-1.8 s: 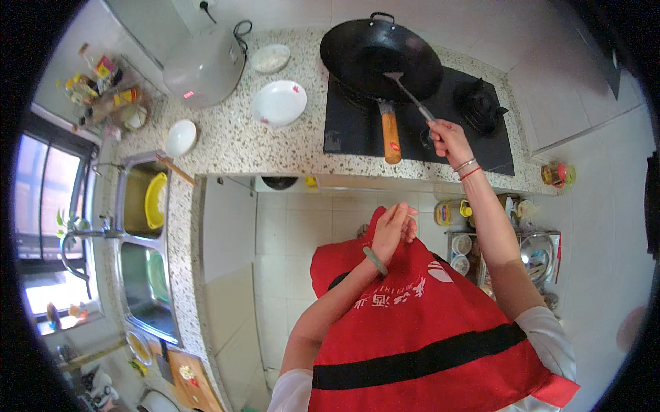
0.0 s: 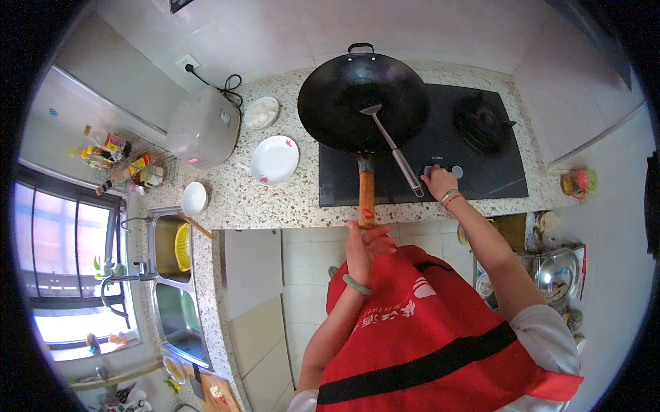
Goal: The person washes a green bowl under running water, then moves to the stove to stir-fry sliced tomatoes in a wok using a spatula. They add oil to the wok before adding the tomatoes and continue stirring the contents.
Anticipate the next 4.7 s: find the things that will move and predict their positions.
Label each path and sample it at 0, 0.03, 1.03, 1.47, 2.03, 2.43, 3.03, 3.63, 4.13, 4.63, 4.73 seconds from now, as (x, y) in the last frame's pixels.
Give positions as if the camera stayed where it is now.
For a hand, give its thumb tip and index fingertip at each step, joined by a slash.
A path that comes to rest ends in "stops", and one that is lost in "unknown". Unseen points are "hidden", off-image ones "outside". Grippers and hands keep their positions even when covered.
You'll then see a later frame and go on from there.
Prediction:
metal slotted spatula: (391, 145) (391, 145) (391, 145) (390, 142) (404, 176) (402, 187) (397, 188) stops
left hand: (349, 223)/(378, 224) (349, 222)/(379, 223) (359, 206)/(371, 216) (353, 216)/(375, 221) (385, 228)/(398, 221) (391, 232)/(411, 230) (387, 231)/(403, 237) (386, 230)/(398, 251) (387, 232)/(400, 246) (385, 234)/(401, 239) (386, 234)/(401, 241)
right hand: (422, 177)/(436, 171) (422, 177)/(436, 171) (421, 175)/(431, 166) (417, 167)/(401, 177) (412, 228)/(421, 247) (404, 236)/(402, 251) (398, 237)/(400, 251) stops

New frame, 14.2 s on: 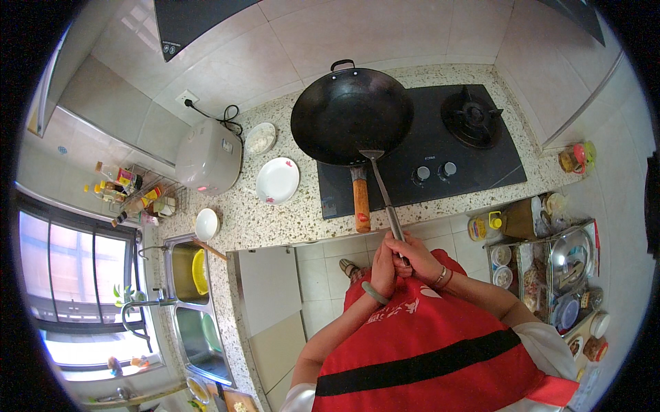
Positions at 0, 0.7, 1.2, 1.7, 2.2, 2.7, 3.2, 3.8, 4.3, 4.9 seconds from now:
metal slotted spatula: (386, 195) (386, 195) (386, 194) (386, 194) (386, 195) (386, 195) (381, 172) (386, 143) (375, 139) (382, 128)
left hand: (384, 237)/(402, 245) (384, 236)/(401, 243) (384, 237)/(402, 245) (384, 236)/(401, 245) (383, 236)/(401, 244) (383, 236)/(402, 244) (387, 232)/(401, 230) (360, 231)/(378, 229) (352, 218)/(379, 222) (353, 212)/(379, 213)
right hand: (391, 241)/(395, 249) (393, 241)/(394, 248) (392, 240)/(396, 250) (392, 240)/(395, 251) (392, 240)/(395, 251) (392, 239)/(397, 252) (407, 222)/(406, 218) (418, 154)/(412, 144) (404, 156)/(399, 146) (414, 148)/(409, 137)

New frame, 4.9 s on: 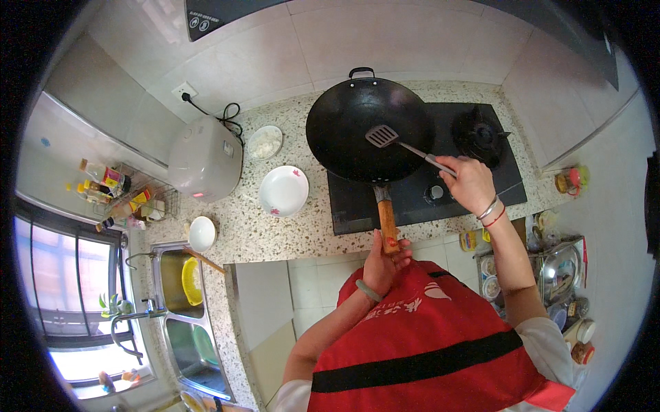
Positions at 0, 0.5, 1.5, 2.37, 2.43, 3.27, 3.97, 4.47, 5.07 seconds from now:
metal slotted spatula: (414, 150) (411, 148) (433, 163) (431, 167) (435, 167) (434, 161) (447, 155) stops
left hand: (374, 232)/(398, 234) (369, 236)/(393, 230) (397, 245)/(405, 244) (405, 245)/(415, 247) (409, 245)/(419, 245) (419, 251)/(427, 246) (462, 238)/(466, 232) (452, 238)/(455, 232) (458, 236)/(463, 230)
right hand: (444, 174)/(440, 162) (438, 168)/(432, 156) (464, 177)/(458, 167) (462, 183)/(459, 172) (469, 183)/(465, 175) (473, 177)/(471, 193) (477, 170)/(473, 159) (466, 161)/(463, 154) (480, 159)/(476, 157)

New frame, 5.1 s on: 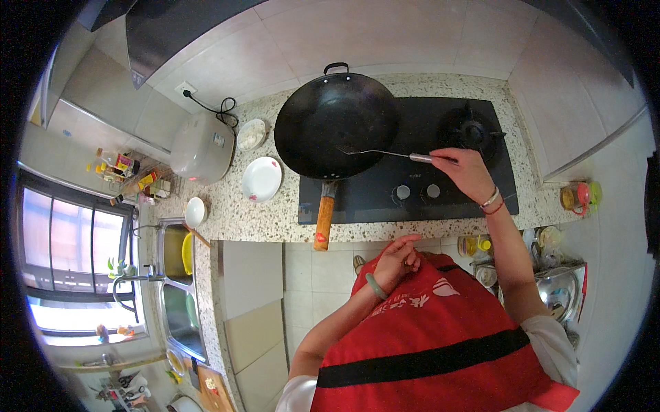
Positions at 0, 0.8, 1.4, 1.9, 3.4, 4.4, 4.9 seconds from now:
metal slotted spatula: (394, 154) (439, 162) (424, 159) (432, 157) stops
left hand: (411, 242)/(420, 236) (439, 236)/(445, 229) (442, 234)/(447, 229) (434, 230)/(442, 248) (455, 217)/(461, 254) (463, 233)/(459, 267) (451, 225)/(452, 258)
right hand: (437, 160)/(436, 157) (489, 186)/(485, 192) (461, 185)/(463, 179) (434, 231)/(421, 234) (515, 222)/(479, 227) (474, 227)/(462, 248) (465, 222)/(454, 241)

